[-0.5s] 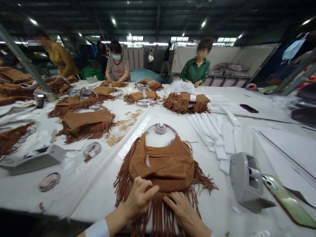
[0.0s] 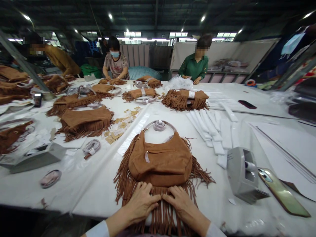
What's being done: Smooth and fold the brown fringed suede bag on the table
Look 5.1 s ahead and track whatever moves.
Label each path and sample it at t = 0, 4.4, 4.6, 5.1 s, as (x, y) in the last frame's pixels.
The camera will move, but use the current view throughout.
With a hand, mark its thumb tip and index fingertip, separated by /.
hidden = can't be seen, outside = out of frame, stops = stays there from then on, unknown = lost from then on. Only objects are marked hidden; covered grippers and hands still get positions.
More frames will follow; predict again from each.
translucent white paper strip: hidden (176, 216) (170, 210) (165, 188)
left hand: (157, 203)/(160, 198) (172, 198)/(172, 207) (166, 199)/(167, 200) (147, 187)/(146, 180)

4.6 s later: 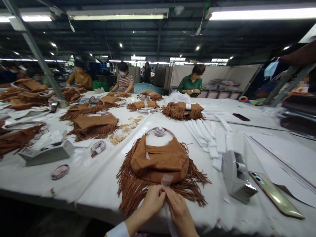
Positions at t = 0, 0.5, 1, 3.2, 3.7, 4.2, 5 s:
brown fringed suede bag: (160, 161) (160, 159) (162, 159) (164, 165) (163, 169) (163, 157) (161, 162)
translucent white paper strip: (168, 201) (164, 182) (159, 182) hidden hidden hidden hidden
left hand: (164, 191)/(165, 194) (147, 183)/(147, 177) (146, 179)/(149, 178) (158, 144)/(157, 144) (158, 138)/(158, 138) (159, 151)/(159, 144) (152, 194)/(158, 178)
right hand: (174, 200)/(167, 191) (174, 205)/(161, 191) (167, 205)/(155, 195) unknown

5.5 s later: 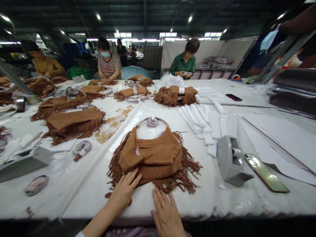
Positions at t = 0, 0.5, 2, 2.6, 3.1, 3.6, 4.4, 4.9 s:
brown fringed suede bag: (152, 155) (152, 156) (153, 156) (158, 154) (158, 148) (158, 143) (154, 153) (153, 154)
left hand: (125, 189)/(142, 174) (129, 189)/(141, 175) (178, 162)/(172, 161) (178, 154)/(171, 157) unknown
right hand: (158, 209)/(152, 191) (178, 187)/(180, 175) (193, 165)/(189, 165) (185, 160)/(184, 164) unknown

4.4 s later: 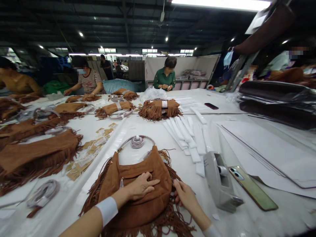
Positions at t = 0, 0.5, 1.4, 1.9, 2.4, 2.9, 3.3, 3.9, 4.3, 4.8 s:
brown fringed suede bag: (137, 185) (135, 188) (139, 185) (137, 188) (136, 188) (137, 188) (137, 190) (134, 193) (134, 191) (136, 191)
left hand: (154, 189)/(160, 181) (155, 189)/(161, 180) (104, 184)/(99, 190) (105, 187)/(102, 188) (108, 182)/(104, 185) (98, 184)/(97, 187) (106, 196)/(105, 201) (131, 215)/(134, 196) (136, 194)/(135, 200) (137, 189)/(128, 197)
right hand: (174, 181)/(173, 189) (167, 172)/(168, 179) (166, 167)/(168, 177) (166, 168)/(166, 175) (160, 167)/(161, 173) (169, 171)/(169, 177) (169, 173)/(168, 178) (155, 209)/(156, 192) (150, 191)/(151, 195) (135, 214)/(141, 193)

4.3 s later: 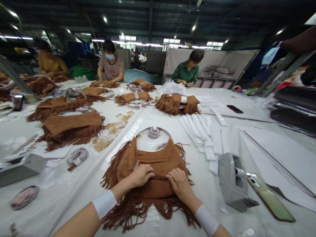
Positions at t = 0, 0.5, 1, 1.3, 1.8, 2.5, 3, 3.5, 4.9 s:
left hand: (154, 173)/(153, 178) (155, 169)/(147, 174) (153, 187)/(149, 181) (150, 176)/(145, 179) (148, 171)/(149, 174) (139, 172)/(148, 173) (139, 170)/(147, 172) (138, 170)/(147, 171) (141, 212)/(146, 184)
right hand: (167, 174)/(167, 178) (152, 189)/(158, 174) (150, 199)/(157, 184) (147, 193)/(151, 183) (140, 198)/(149, 187) (137, 207)/(141, 191) (137, 194)/(139, 186) (136, 189)/(139, 181) (145, 204)/(149, 191)

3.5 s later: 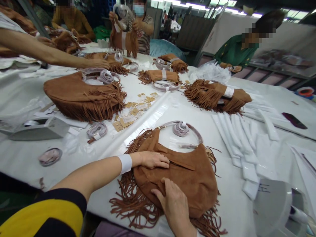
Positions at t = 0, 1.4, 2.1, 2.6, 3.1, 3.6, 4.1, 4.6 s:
brown fringed suede bag: (174, 176) (176, 179) (175, 179) (176, 178) (182, 181) (178, 178) (175, 178) (175, 178)
left hand: (158, 165)/(168, 171) (162, 221)/(173, 193) (201, 206)/(196, 207) (199, 208)/(199, 203) (169, 208)/(176, 193) (160, 198)/(161, 198) (171, 201)/(171, 198) (168, 193)/(166, 189)
right hand: (156, 189)/(161, 182) (167, 213)/(174, 202) (218, 199)/(211, 205) (224, 200)/(214, 202) (189, 222)/(196, 202) (182, 214)/(188, 205) (192, 209)/(186, 210) (186, 201)/(181, 201)

